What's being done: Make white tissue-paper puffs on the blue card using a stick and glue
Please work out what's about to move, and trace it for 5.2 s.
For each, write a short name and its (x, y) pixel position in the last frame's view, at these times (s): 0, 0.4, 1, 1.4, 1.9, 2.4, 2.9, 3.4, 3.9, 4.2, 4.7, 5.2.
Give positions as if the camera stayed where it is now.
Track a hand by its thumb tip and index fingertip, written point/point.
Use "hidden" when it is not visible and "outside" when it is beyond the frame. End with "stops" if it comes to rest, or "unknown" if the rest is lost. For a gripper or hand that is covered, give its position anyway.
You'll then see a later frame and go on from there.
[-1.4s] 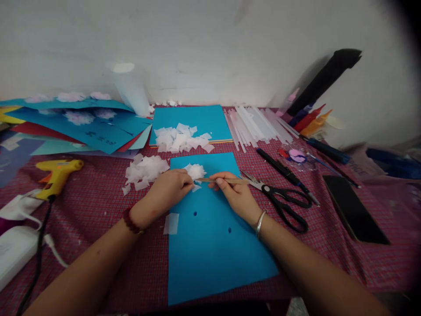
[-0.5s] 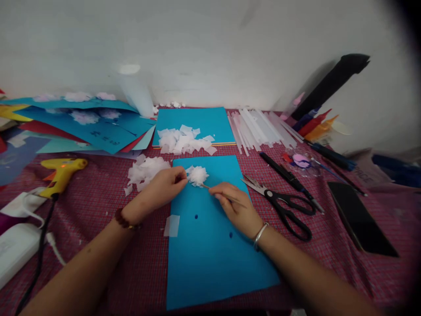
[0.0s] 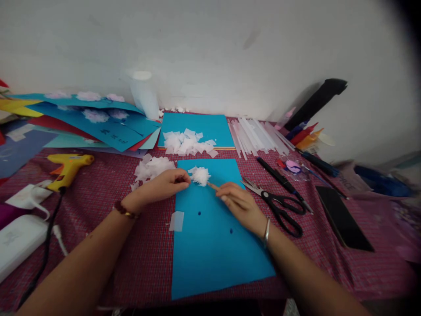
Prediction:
wooden stick: (229, 196) (241, 184) (240, 184) (242, 182) (243, 182) (241, 183) (240, 184) (224, 189) (226, 188) (236, 183) (225, 197) (237, 182)
white tissue-paper square: (204, 183) (205, 193) stops
left hand: (188, 184)/(190, 186) (189, 181)/(189, 185) (195, 185)/(206, 182) (191, 168)/(195, 164) (196, 163)/(195, 170) (205, 178)/(200, 177) (193, 176)/(198, 170) (186, 185)/(187, 189) (179, 224)/(180, 223) (166, 212)/(165, 216) (179, 192)/(183, 192) (178, 193)/(185, 195)
right hand: (223, 196)/(217, 198) (238, 181)/(231, 182) (236, 178)/(228, 187) (237, 177)/(230, 186) (238, 176)/(230, 187) (236, 178)/(228, 187) (235, 179)/(228, 187) (221, 189)/(211, 189) (223, 188)/(214, 188) (237, 184)/(229, 184) (221, 199)/(214, 200) (236, 184)/(229, 184)

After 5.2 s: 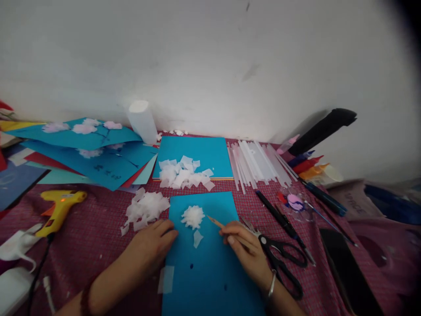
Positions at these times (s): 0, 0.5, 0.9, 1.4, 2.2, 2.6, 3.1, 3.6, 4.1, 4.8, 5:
wooden stick: (230, 233) (228, 235) (223, 240) (221, 240) (223, 234) (223, 235) (223, 235) (232, 225) (224, 216) stops
left hand: (169, 238)/(177, 237) (136, 271)/(145, 265) (118, 302)/(129, 289) (150, 261)/(158, 254) (196, 212)/(192, 216) (195, 213)/(189, 217) (187, 220)/(180, 226) (178, 210)/(179, 212) (182, 231)/(184, 202) (172, 232)/(182, 200) (171, 231)/(179, 200)
right hand: (229, 236)/(222, 236) (226, 236)/(219, 234) (221, 241)/(210, 235) (219, 242)/(209, 235) (219, 239)/(211, 233) (220, 240)/(211, 233) (220, 239)/(211, 233) (234, 223)/(223, 217) (216, 214)/(208, 213) (219, 214)/(213, 215) (216, 217)/(211, 219)

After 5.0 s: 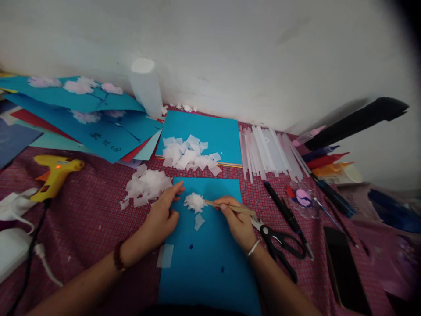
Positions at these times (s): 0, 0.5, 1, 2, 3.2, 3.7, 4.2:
wooden stick: (230, 208) (218, 209) (206, 207) (209, 212) (228, 203) (233, 201) (235, 207)
left hand: (172, 213)/(182, 183) (171, 213)/(184, 185) (172, 213)/(186, 186) (171, 213)/(186, 186) (177, 209)/(189, 185) (174, 211)/(185, 207) (169, 216)/(166, 218)
right hand: (221, 205)/(215, 206) (209, 206)/(202, 202) (199, 205)/(193, 204) (200, 208)/(197, 214) (220, 201)/(214, 207) (229, 198)/(223, 201) (229, 206)/(221, 207)

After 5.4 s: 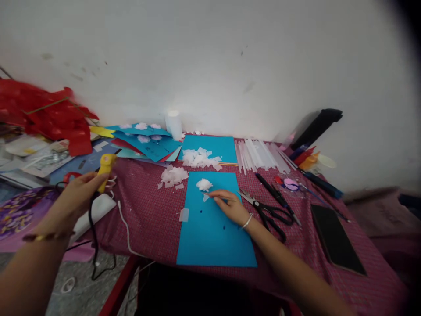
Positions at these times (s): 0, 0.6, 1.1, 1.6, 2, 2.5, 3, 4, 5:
wooden stick: (218, 198) (217, 188) (217, 191) (219, 188) (221, 186) (221, 186) (221, 187) (220, 191) (217, 192)
yellow hot glue gun: (105, 168) (139, 198) (156, 196) (181, 205) (188, 204) (185, 201) (182, 201) (181, 196) (133, 172)
left hand: (113, 175)/(112, 177) (148, 212)/(145, 211) (165, 208)/(164, 201) (181, 207)/(177, 207) (185, 208)/(182, 205) (184, 206)/(178, 204) (183, 205)/(176, 204) (182, 201)/(177, 204) (191, 189)/(192, 188)
right hand: (214, 196)/(208, 196) (217, 186)/(211, 187) (214, 190)/(210, 191) (218, 186)/(212, 186) (218, 185)/(212, 185) (218, 186)/(213, 186) (218, 186)/(213, 186) (217, 190)/(211, 191) (215, 191)/(209, 193)

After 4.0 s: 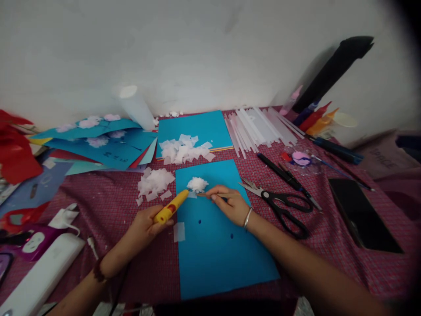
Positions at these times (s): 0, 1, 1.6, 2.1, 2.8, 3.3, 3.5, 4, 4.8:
wooden stick: (216, 195) (212, 198) (213, 192) (218, 187) (217, 200) (213, 204) (209, 209) (223, 197) (220, 191)
yellow hot glue gun: (170, 209) (92, 199) stops
white tissue-paper square: (192, 195) (192, 195) (185, 229) (194, 196) (194, 195) (191, 191) (192, 193) hidden hidden
left hand: (170, 220)/(165, 223) (178, 200)/(180, 196) (179, 226)/(176, 233) (189, 192)/(188, 197) (189, 188)/(190, 192) (183, 187)/(190, 186) (181, 189)/(190, 186) (175, 216)/(178, 217) (183, 210)/(179, 210)
right hand: (212, 195)/(204, 198) (211, 197)/(203, 201) (209, 193)/(205, 197) (211, 188)/(205, 189) (209, 200)/(202, 201) (208, 202)/(200, 203) (205, 210)/(197, 209) (215, 196)/(212, 198) (212, 191)/(209, 193)

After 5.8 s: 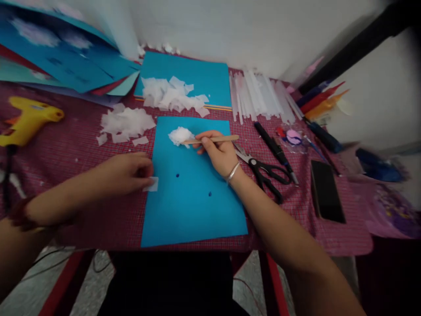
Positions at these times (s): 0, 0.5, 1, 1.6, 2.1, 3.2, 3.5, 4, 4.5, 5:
wooden stick: (210, 140) (215, 141) (224, 142) (210, 152) (200, 172) (218, 150) (217, 150) (213, 150) (204, 147) (207, 154)
white tissue-paper square: (152, 184) (183, 159) (185, 152) (185, 146) (183, 147) hidden hidden hidden hidden hidden
left hand: (156, 183)/(147, 183) (184, 154)/(183, 158) (179, 148)/(180, 145) (180, 141)/(179, 142) (169, 140)/(177, 138) (123, 123)/(130, 118) (92, 99)/(95, 107) (94, 130)/(107, 121) (105, 142)/(100, 145) (98, 140)/(90, 144)
right hand: (203, 137)/(198, 141) (207, 137)/(203, 142) (217, 137)/(211, 142) (205, 151)/(195, 152) (196, 171)/(186, 168) (210, 146)/(205, 154) (210, 146)/(205, 153) (203, 146)/(201, 153) (194, 143)/(192, 150) (195, 152)/(192, 156)

